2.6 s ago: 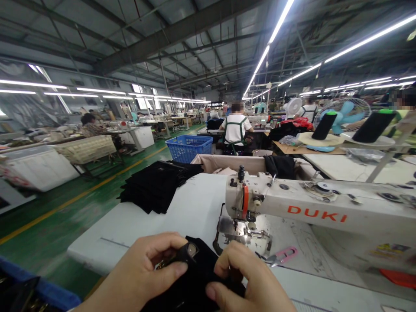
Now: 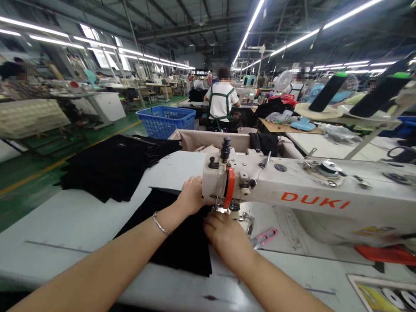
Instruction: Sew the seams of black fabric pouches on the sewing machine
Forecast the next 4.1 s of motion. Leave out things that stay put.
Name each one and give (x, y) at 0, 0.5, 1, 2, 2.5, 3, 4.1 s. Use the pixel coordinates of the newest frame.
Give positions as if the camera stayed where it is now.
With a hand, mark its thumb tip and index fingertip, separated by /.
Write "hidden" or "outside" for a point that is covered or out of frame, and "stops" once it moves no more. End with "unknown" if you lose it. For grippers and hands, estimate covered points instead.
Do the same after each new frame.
black fabric zipper pouch: (170, 232) (171, 241) (174, 241) (173, 238) (176, 230) (177, 230) (178, 228)
pink thread snips: (262, 238) (262, 238) (262, 238) (262, 238) (260, 237) (257, 236) (280, 239)
right hand: (208, 230)/(203, 231) (217, 234)/(207, 231) (219, 236)/(208, 234) (218, 236)/(207, 234) (251, 236)/(236, 229) (254, 236)/(251, 233) (217, 285)/(212, 290)

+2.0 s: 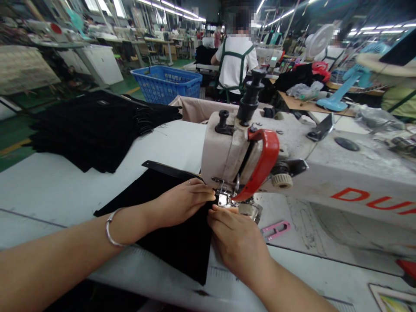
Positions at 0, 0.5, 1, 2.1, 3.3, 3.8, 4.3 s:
black fabric zipper pouch: (162, 221) (166, 213) (166, 213) (167, 211) (169, 202) (173, 186) (174, 185)
pink thread snips: (273, 231) (269, 229) (264, 228) (293, 237) stops
left hand: (206, 201)/(218, 202) (181, 263)/(209, 246) (180, 230)/(194, 221) (183, 257)/(207, 250) (201, 263)/(207, 264) (200, 234)/(210, 236) (201, 235)/(211, 238)
right hand: (217, 224)/(203, 219) (257, 228)/(239, 218) (260, 227)/(256, 224) (211, 286)/(204, 285) (214, 274)/(204, 268) (224, 248)/(214, 244) (220, 251)/(205, 239)

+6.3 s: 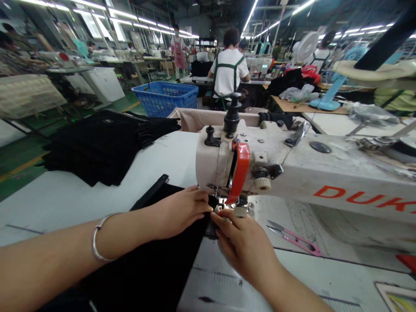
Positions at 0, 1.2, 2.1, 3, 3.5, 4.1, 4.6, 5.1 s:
black fabric zipper pouch: (151, 256) (172, 265) (168, 272) (170, 269) (176, 239) (185, 202) (189, 181) (193, 165)
left hand: (205, 213)/(214, 213) outside/(185, 291) outside outside outside/(207, 309) (202, 266)/(214, 261) (205, 226)/(215, 222) (211, 200)/(218, 200)

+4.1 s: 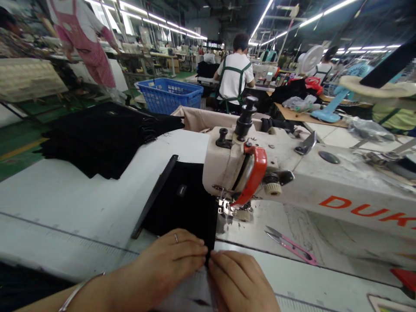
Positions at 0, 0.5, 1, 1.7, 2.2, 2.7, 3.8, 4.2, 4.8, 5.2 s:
black fabric zipper pouch: (185, 201) (190, 180) (195, 164) (192, 165) (156, 237) (157, 249) (164, 248) (166, 229) (176, 191) (179, 175)
left hand: (199, 267)/(210, 263) (203, 227)/(214, 224) (210, 201)/(217, 202) (208, 196)/(216, 200) unknown
right hand: (217, 273)/(207, 263) (220, 240)/(212, 225) (224, 222)/(217, 212) (223, 221)/(216, 212) (224, 224)/(216, 213) (223, 230)/(214, 223) (227, 279)/(216, 277) (220, 266)/(211, 253) (231, 228)/(215, 214) (239, 219)/(231, 216)

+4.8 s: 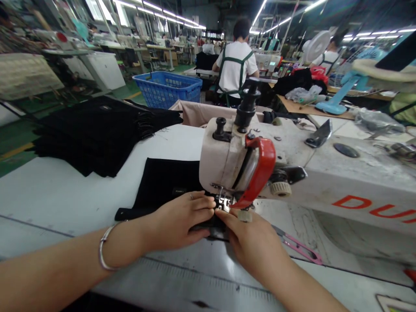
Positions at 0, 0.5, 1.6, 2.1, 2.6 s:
black fabric zipper pouch: (174, 189) (177, 172) stops
left hand: (210, 231)/(217, 216) (205, 214)/(213, 206) (214, 204)/(217, 211) (214, 202)/(216, 208) (212, 201)/(215, 207)
right hand: (231, 226)/(215, 212) (240, 217)/(232, 214) (230, 214)/(222, 210) (229, 211)/(223, 208) (229, 210)/(223, 208)

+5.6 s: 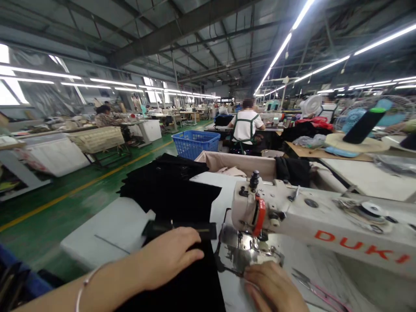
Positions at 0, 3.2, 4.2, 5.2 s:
black fabric zipper pouch: (182, 247) outside outside (202, 251)
left hand: (201, 251)/(202, 244) (198, 305)/(201, 291) (197, 288)/(205, 275) (242, 226)/(241, 218)
right hand: (251, 285)/(242, 279) (236, 308)/outside outside (241, 260)/(237, 264)

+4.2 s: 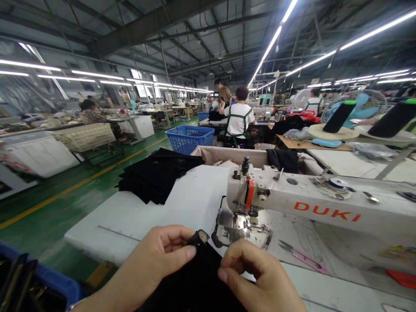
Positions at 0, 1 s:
black fabric zipper pouch: (198, 282) (202, 233)
left hand: (200, 251)/(206, 244) (236, 210)/(236, 203)
right hand: (227, 269)/(225, 273) (236, 237)/(233, 241)

